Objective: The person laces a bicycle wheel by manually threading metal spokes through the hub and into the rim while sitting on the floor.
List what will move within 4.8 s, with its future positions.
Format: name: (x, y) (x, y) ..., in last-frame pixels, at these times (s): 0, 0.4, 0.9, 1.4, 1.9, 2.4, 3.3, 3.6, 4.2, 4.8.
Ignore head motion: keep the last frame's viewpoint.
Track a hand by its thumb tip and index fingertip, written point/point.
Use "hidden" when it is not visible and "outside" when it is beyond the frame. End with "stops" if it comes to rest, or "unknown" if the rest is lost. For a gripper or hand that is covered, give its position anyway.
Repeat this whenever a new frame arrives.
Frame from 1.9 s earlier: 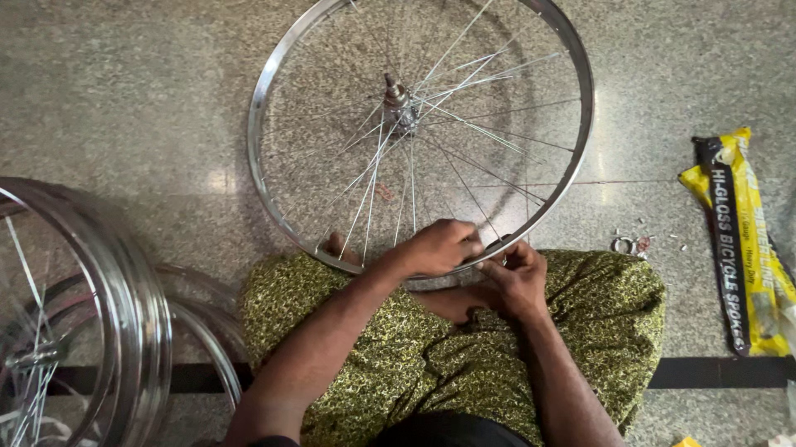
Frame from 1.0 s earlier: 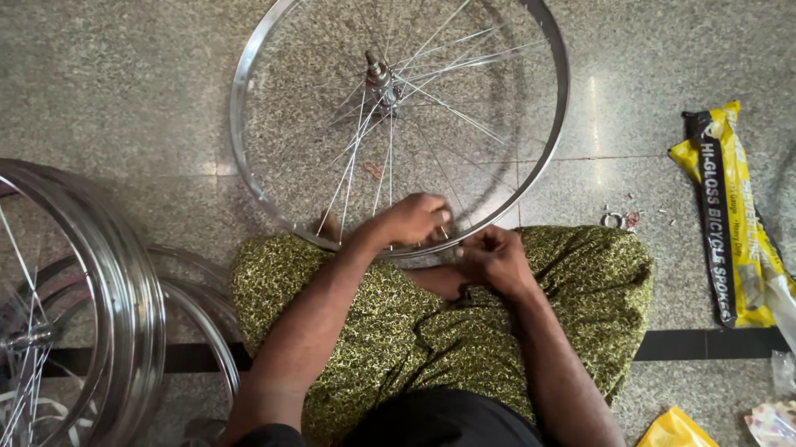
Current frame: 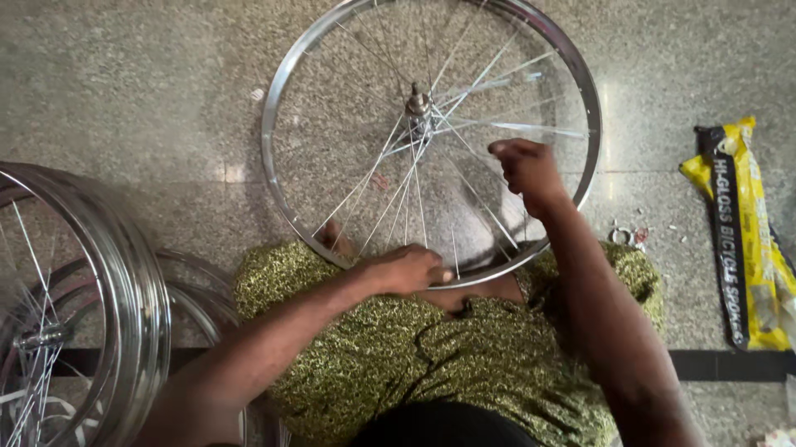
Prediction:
partly laced chrome bicycle wheel: (429, 134) (428, 128) (438, 130) (438, 127) (438, 125) (440, 134) (405, 98) (381, 98) stops
left hand: (443, 281)/(431, 283) (423, 252)/(419, 244) (448, 182)/(435, 177) (457, 171)/(461, 171) (460, 178)/(453, 182) (448, 276)/(443, 266) (486, 201)/(476, 200) (473, 192)/(461, 187) stops
right hand: (496, 150)/(490, 155) (455, 142)/(472, 141) (473, 187)/(483, 198) (488, 218)/(485, 220) (443, 148)/(469, 133) (500, 149)/(510, 146) (530, 226)/(517, 221) (492, 223)/(492, 222) (486, 223)/(489, 222) (499, 221)/(492, 214)

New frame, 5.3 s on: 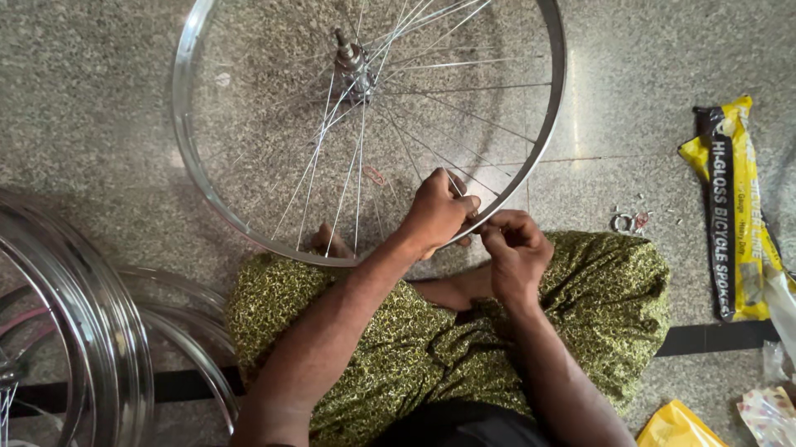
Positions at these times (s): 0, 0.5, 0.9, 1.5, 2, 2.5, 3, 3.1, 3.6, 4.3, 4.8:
partly laced chrome bicycle wheel: (367, 92) (367, 91) (367, 92) (367, 90) (367, 91) (372, 95) (381, 96) stops
left hand: (476, 197)/(460, 192) (478, 200)/(461, 194) (476, 200)/(463, 195) (476, 200)/(462, 194) (473, 200)/(461, 195) (472, 196)/(455, 196) (483, 213)/(469, 229) (484, 220)/(472, 230) (481, 219)/(470, 226) (484, 215)/(465, 225) (475, 219)/(465, 226)

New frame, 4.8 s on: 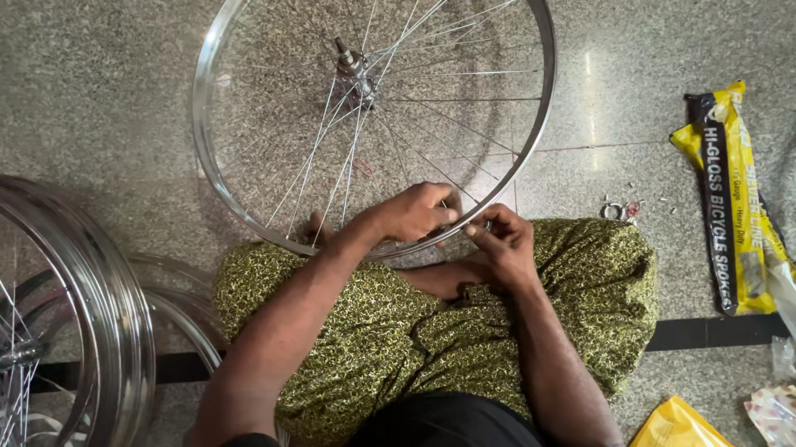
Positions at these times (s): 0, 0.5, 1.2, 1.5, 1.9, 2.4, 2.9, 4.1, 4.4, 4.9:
partly laced chrome bicycle wheel: (371, 93) (370, 93) (353, 94) (359, 92) stops
left hand: (460, 213)/(451, 220) (457, 217)/(441, 233) (430, 217)/(423, 214) (440, 229)/(441, 232) (459, 210)/(458, 221) stops
right hand: (470, 230)/(474, 227) (472, 242)/(468, 239) (519, 205)/(510, 190) (529, 205)/(525, 189) (505, 225)/(500, 208) (477, 233)/(477, 230) (467, 233)/(472, 234) (468, 231)/(471, 236) (464, 232)/(466, 238) (461, 229)/(473, 225)

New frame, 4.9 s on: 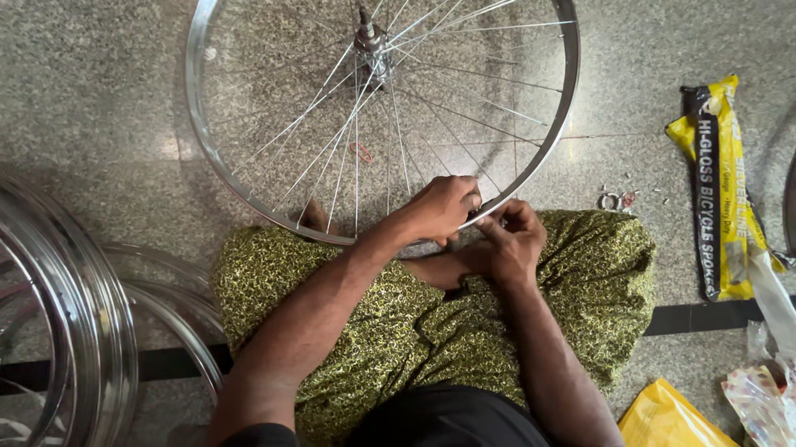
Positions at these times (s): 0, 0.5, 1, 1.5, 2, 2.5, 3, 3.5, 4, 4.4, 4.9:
left hand: (475, 201)/(473, 207) (480, 208)/(469, 214) (479, 209)/(470, 214) (483, 209)/(470, 215) (472, 208)/(460, 220) (474, 211)/(457, 223) (407, 242)/(406, 241) (433, 97)/(433, 97) (442, 101)/(443, 93) (441, 87)/(448, 90) (445, 95)/(445, 100)
right hand: (480, 220)/(494, 216) (477, 223)/(488, 219) (478, 226)/(489, 221) (480, 226)/(489, 223) (476, 228)/(484, 225) (484, 236)/(484, 235) (552, 179)/(550, 167) (544, 179)/(544, 171) stops

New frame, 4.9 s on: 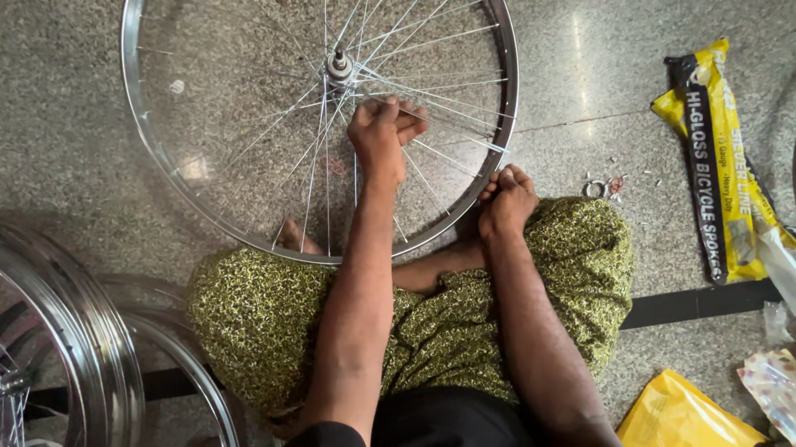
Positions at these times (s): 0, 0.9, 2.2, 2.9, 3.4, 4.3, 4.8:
left hand: (392, 101)/(392, 107) (383, 106)/(377, 102) (375, 243)/(366, 234) (402, 220)/(401, 214) (432, 188)/(421, 187) stops
right hand: (506, 169)/(507, 163) (505, 169)/(505, 164) (509, 171)/(501, 167) (490, 181)/(486, 172) (447, 217)/(448, 215) (444, 217)/(448, 221) (432, 222)/(435, 225)

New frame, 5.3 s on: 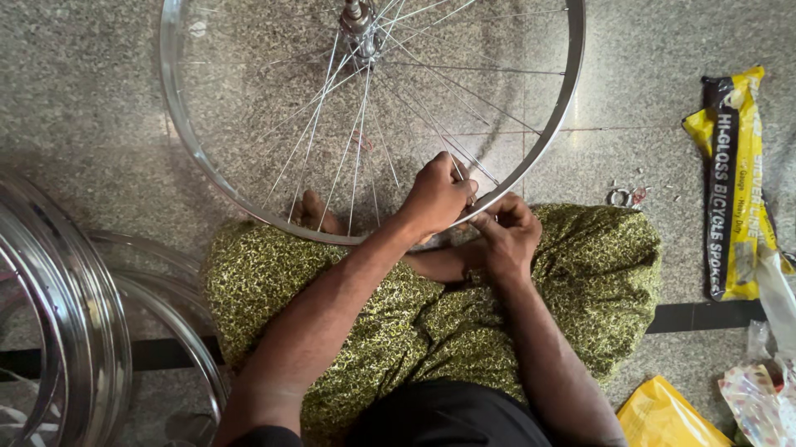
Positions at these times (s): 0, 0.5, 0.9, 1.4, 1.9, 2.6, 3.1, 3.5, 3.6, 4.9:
partly laced chrome bicycle wheel: (369, 57) (374, 57) (379, 57) (387, 56) (385, 59) (385, 64) (380, 56) (371, 60) (379, 61) (427, 49)
left hand: (472, 184)/(462, 182) (468, 186)/(460, 181) (473, 197)/(464, 173) (489, 199)/(465, 219) (483, 202)/(462, 215) (479, 207)/(467, 207) (479, 205)/(474, 202) (458, 212)/(444, 222) (448, 224)/(433, 230) (492, 195)/(486, 206)
right hand: (477, 213)/(489, 216) (473, 212)/(482, 212) (480, 211)/(491, 211) (486, 214)/(499, 214) (483, 219)/(490, 212) (478, 224)/(486, 219) (476, 219)/(481, 216) (576, 190)/(570, 171) (569, 187)/(564, 167) (530, 225)/(527, 215)

